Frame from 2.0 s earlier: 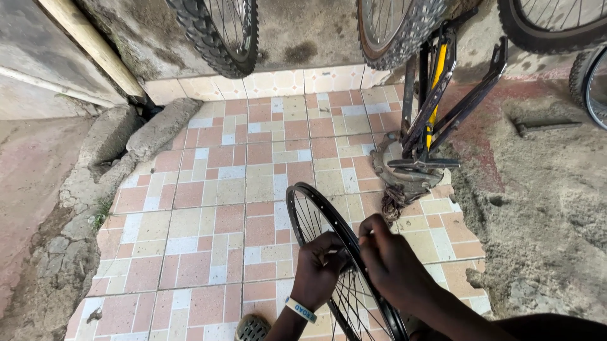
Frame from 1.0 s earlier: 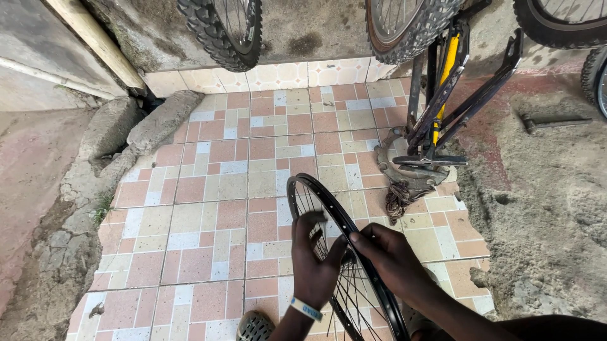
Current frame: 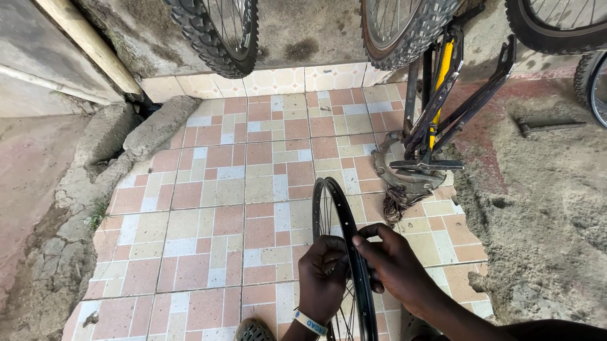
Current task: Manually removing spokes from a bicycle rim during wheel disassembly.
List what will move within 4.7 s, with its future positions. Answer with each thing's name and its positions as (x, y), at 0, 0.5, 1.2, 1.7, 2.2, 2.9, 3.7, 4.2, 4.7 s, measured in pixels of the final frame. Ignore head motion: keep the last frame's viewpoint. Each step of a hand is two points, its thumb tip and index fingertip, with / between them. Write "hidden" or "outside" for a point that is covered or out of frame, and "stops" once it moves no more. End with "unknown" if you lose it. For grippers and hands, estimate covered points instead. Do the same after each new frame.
left hand: (345, 257)/(348, 253) (342, 253)/(342, 256) (350, 260)/(357, 252) (346, 270)/(351, 264) (352, 262)/(361, 258) (355, 267)/(362, 263) (349, 267)/(350, 266) (359, 268)/(362, 265) (353, 258)/(357, 263)
right hand: (354, 239)/(356, 244) (344, 254)/(341, 249) (359, 262)/(360, 255) (353, 266)/(353, 255) (356, 261)/(358, 253) (359, 266)/(359, 261) (358, 267)/(359, 265) (367, 263)/(368, 267) (361, 254)/(361, 257)

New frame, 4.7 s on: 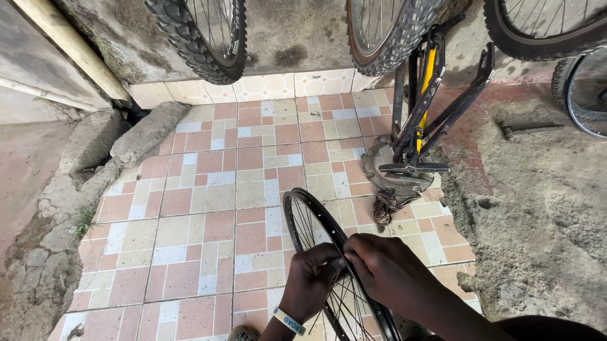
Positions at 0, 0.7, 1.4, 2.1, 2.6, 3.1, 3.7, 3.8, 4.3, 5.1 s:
left hand: (343, 261)/(347, 265) (351, 264)/(353, 265) (339, 272)/(351, 267) (325, 241)/(331, 249) (329, 268)/(330, 265) (340, 270)/(341, 271) (348, 269)/(349, 270) (347, 268)/(346, 268) (348, 269)/(348, 262) (341, 269)/(343, 268)
right hand: (350, 256)/(350, 258) (353, 263)/(352, 259) (357, 264)/(350, 256) (378, 238)/(375, 242) (345, 239)/(352, 255) (343, 226)/(358, 242) (350, 229)/(365, 247) (348, 229)/(362, 246) (349, 227)/(365, 244) (344, 233)/(354, 247)

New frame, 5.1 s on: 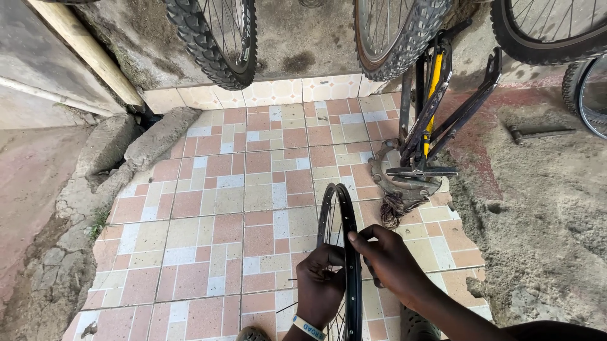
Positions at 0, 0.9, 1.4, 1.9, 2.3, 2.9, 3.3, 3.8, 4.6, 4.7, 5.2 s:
left hand: (347, 269)/(349, 269) (353, 274)/(359, 268) (345, 259)/(351, 257) (367, 297)/(367, 292) (351, 277)/(355, 277) (348, 267)/(355, 257) (347, 269)/(346, 268) (352, 273)/(351, 268) (339, 272)/(342, 267) (336, 272)/(340, 267) (346, 273)/(339, 268)
right hand: (350, 234)/(360, 248) (361, 276)/(360, 272) (371, 246)/(365, 260) (355, 231)/(368, 249) (352, 219)/(359, 232) (352, 267)/(357, 263) (355, 269)/(354, 255) (355, 269)/(354, 267) (350, 273)/(341, 256) stops

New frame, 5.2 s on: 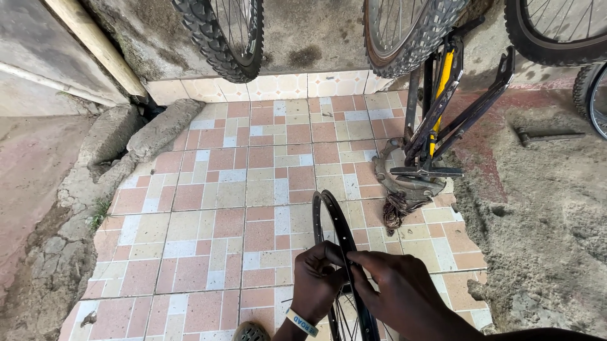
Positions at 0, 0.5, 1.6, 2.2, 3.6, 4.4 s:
left hand: (349, 273)/(342, 268) (352, 271)/(353, 277) (363, 286)/(369, 276) (362, 280)/(365, 274) (350, 270)/(345, 269) (352, 267)/(356, 265)
right hand: (356, 271)/(345, 255) (352, 266)/(352, 262) (362, 233)/(374, 251) (358, 231)/(368, 251) (357, 272)/(357, 254) (357, 271)/(361, 271)

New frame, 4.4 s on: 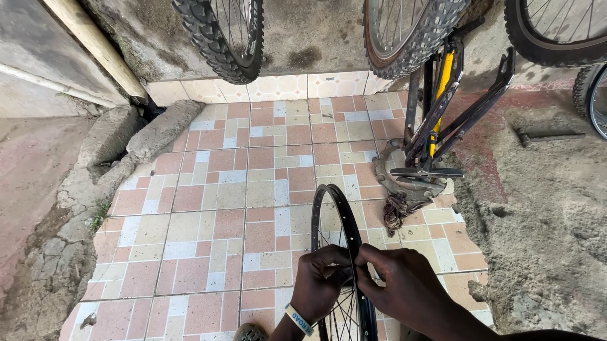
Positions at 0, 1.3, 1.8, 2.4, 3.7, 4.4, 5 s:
left hand: (352, 268)/(357, 267) (357, 281)/(357, 274) (345, 264)/(354, 252) (333, 265)/(343, 244) (351, 285)/(349, 290) (353, 278)/(356, 272) (350, 271)/(356, 268)
right hand: (358, 272)/(361, 272) (363, 278)/(362, 274) (385, 239)/(388, 258) (358, 241)/(361, 266) (348, 230)/(363, 249) (354, 223)/(368, 244) (355, 221)/(371, 240)

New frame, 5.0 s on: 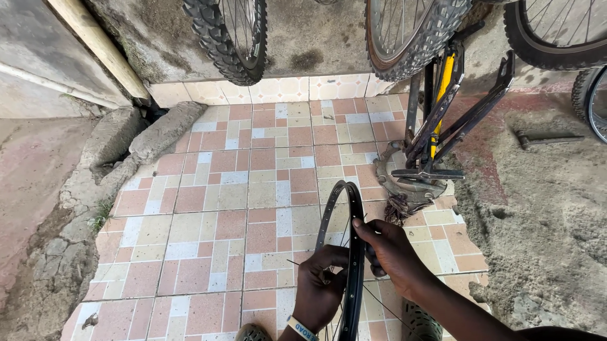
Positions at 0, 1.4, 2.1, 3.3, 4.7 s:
black bicycle rim with spokes: (339, 269) (340, 263) (347, 259) (341, 267) (337, 267)
left hand: (350, 271)/(356, 268) (350, 263)/(353, 262) (366, 289)/(374, 290) (350, 277)/(350, 280) (344, 267)/(346, 260)
right hand: (355, 221)/(371, 240) (371, 231)/(377, 259) (363, 217)/(382, 237) (348, 220)/(352, 239) (353, 271)/(351, 259)

